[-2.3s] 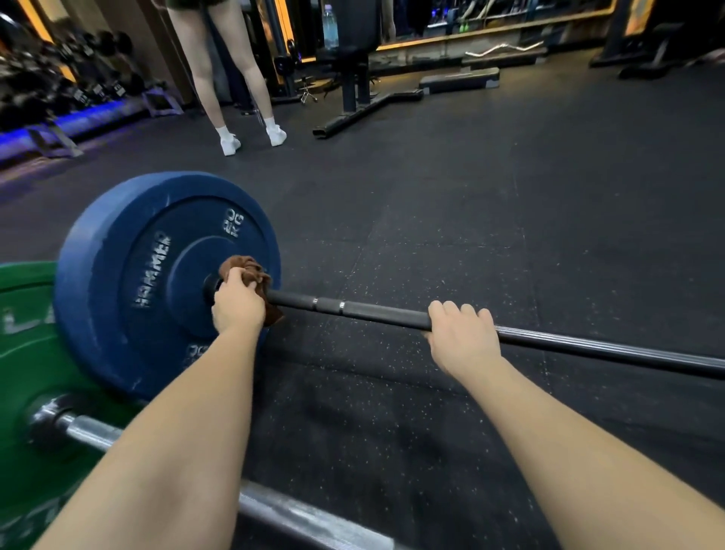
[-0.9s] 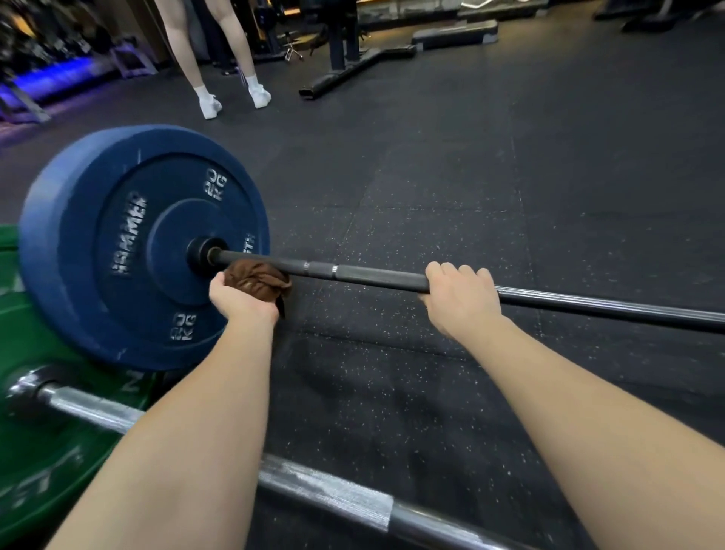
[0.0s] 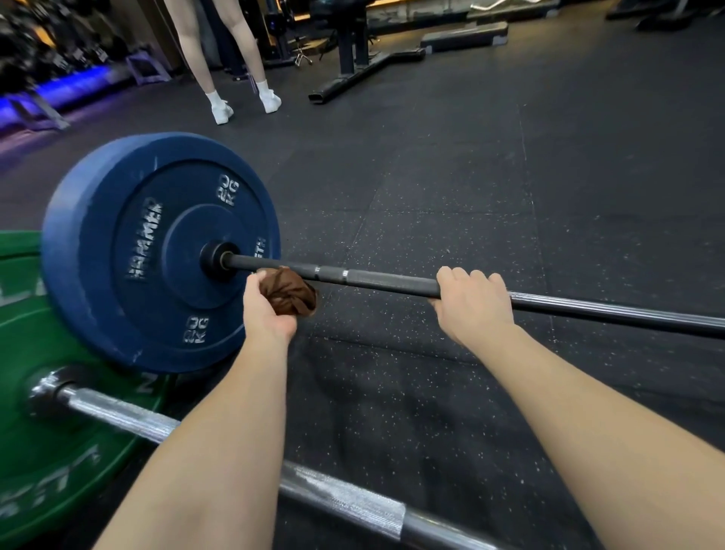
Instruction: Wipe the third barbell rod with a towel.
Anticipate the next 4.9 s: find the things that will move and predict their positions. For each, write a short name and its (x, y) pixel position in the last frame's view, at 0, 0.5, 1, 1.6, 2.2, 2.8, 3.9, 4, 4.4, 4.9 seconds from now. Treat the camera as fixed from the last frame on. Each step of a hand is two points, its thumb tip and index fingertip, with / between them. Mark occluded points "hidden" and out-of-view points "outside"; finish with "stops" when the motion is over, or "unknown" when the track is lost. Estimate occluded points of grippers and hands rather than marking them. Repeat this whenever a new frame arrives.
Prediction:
brown towel: (289, 293) (354, 302) (348, 306) (331, 306) (385, 318) (380, 314) (493, 339) (492, 336) (507, 332) (479, 326)
left hand: (264, 270)/(275, 273) (328, 293)/(342, 277) (338, 310)/(336, 283) (325, 316)/(308, 286) (377, 328)/(371, 283) (371, 328)/(363, 284) (486, 344)/(457, 306) (473, 326)/(466, 303) (496, 329)/(487, 303) (468, 325)/(461, 305)
right hand: (434, 291)/(447, 285) (435, 292)/(447, 285) (434, 290)/(448, 285) (436, 293)/(450, 288) (435, 291)/(448, 287) (435, 294)/(448, 288) (610, 301)/(599, 299) stops

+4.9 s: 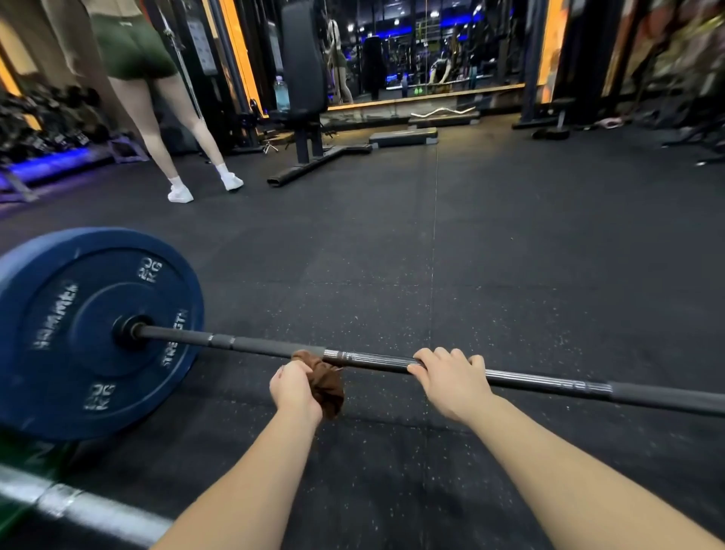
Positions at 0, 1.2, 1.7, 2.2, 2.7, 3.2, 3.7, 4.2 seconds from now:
brown towel: (323, 381) (379, 394) (367, 394) (373, 393) (389, 406) (393, 387) (407, 384) (442, 389)
left hand: (313, 381)/(310, 364) (359, 383)/(358, 372) (354, 390)/(349, 370) (364, 394)/(346, 377) (388, 396)/(397, 388) (331, 369)/(322, 370) (349, 381)/(356, 338) (347, 391)/(355, 343)
right hand: (413, 361)/(418, 358) (413, 361)/(418, 357) (415, 361)/(419, 356) (433, 358)/(433, 341) (394, 385)/(377, 405) (398, 393)/(394, 379) (404, 405)/(401, 382) (443, 410)/(441, 385)

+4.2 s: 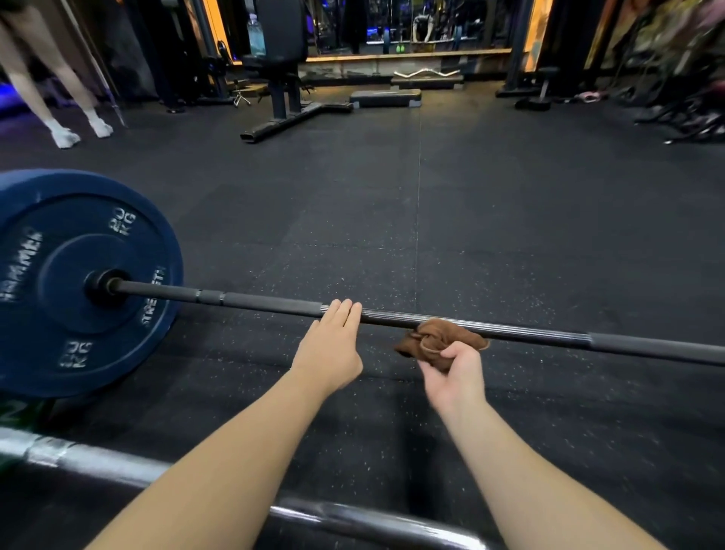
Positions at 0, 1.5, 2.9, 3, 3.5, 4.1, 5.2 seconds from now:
brown towel: (438, 341) (422, 342) (472, 347) (445, 344) (548, 356) (479, 347) (642, 374)
left hand: (345, 344)/(353, 299) (366, 349)/(358, 297) (368, 358)/(357, 300) (366, 358)/(357, 300) (368, 356)/(357, 300) (366, 357)/(356, 300) (416, 360)/(407, 300)
right hand: (440, 360)/(436, 338) (430, 357)/(428, 337) (475, 363)/(466, 339) (453, 362)/(445, 342) (553, 374)/(545, 353) (490, 367)/(474, 342) (657, 398)/(623, 365)

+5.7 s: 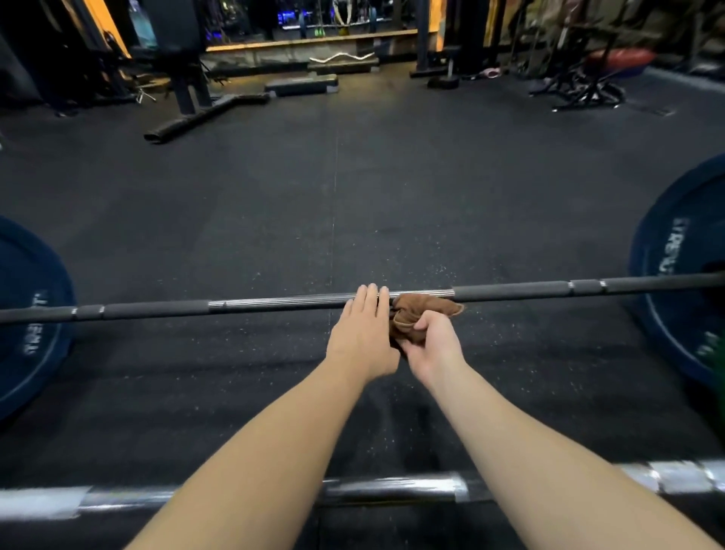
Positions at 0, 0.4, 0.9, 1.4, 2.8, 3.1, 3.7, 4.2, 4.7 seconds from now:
brown towel: (419, 314) (477, 308) (411, 309) (514, 313) (444, 316) (495, 311) (488, 312) (549, 308) (502, 312)
left hand: (388, 343)/(379, 286) (394, 343)/(381, 282) (386, 339)/(380, 287) (392, 341)/(383, 285) (392, 339)/(384, 284) (388, 334)/(383, 284) (392, 340)/(381, 288) (400, 329)/(387, 288) (457, 335)/(446, 281)
right hand: (416, 331)/(416, 311) (482, 325)/(479, 307) (402, 331)/(400, 312) (522, 330)/(512, 312) (452, 335)/(450, 309) (503, 330)/(500, 308) (491, 333)/(492, 308) (550, 323)/(556, 302) (508, 331)/(502, 309)

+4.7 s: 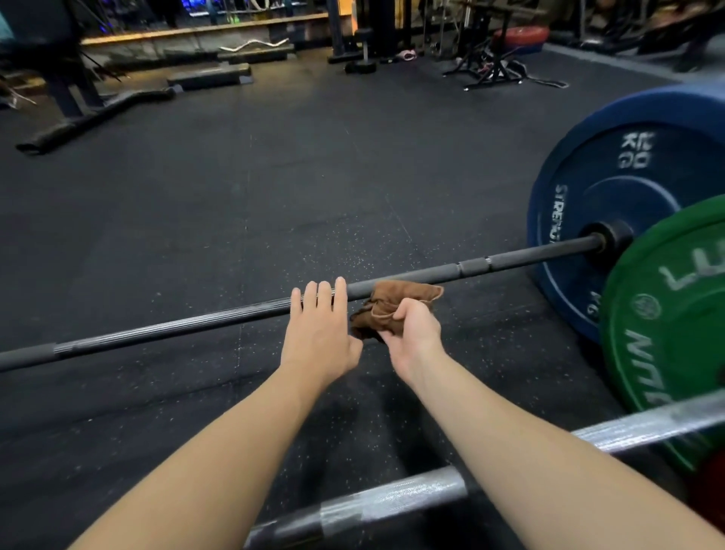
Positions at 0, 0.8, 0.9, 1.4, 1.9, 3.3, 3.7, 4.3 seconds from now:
brown towel: (393, 305) (450, 298) (438, 300) (553, 275) (495, 282) (591, 263) (582, 256) (513, 272)
left hand: (351, 336)/(335, 279) (350, 342)/(333, 281) (347, 345)/(331, 285) (337, 349)/(328, 291) (338, 342)/(328, 292) (339, 346)/(330, 290) (339, 355)/(329, 293) (350, 340)/(333, 280)
right hand: (397, 325)/(395, 301) (456, 290)/(455, 290) (445, 282)/(442, 288) (552, 279)/(555, 272) (494, 297)/(489, 276) (601, 272)/(612, 261) (593, 234)/(606, 238) (527, 258)/(526, 264)

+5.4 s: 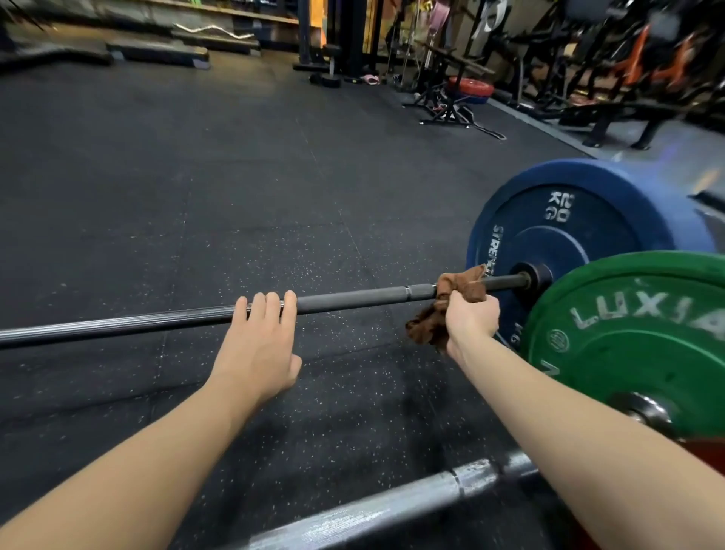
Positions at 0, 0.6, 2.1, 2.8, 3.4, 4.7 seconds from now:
brown towel: (450, 299) (467, 296) (406, 301) (334, 312) (343, 314) (230, 323)
left hand: (291, 355)/(282, 297) (283, 359)/(276, 300) (291, 352)/(284, 289) (290, 353)/(283, 290) (186, 356)/(180, 295) (197, 360)/(184, 298)
right hand: (460, 287)/(458, 291) (488, 284)/(475, 291) (421, 280)/(422, 278) (344, 306)/(361, 309) (357, 300)/(369, 304) (238, 312)/(261, 313)

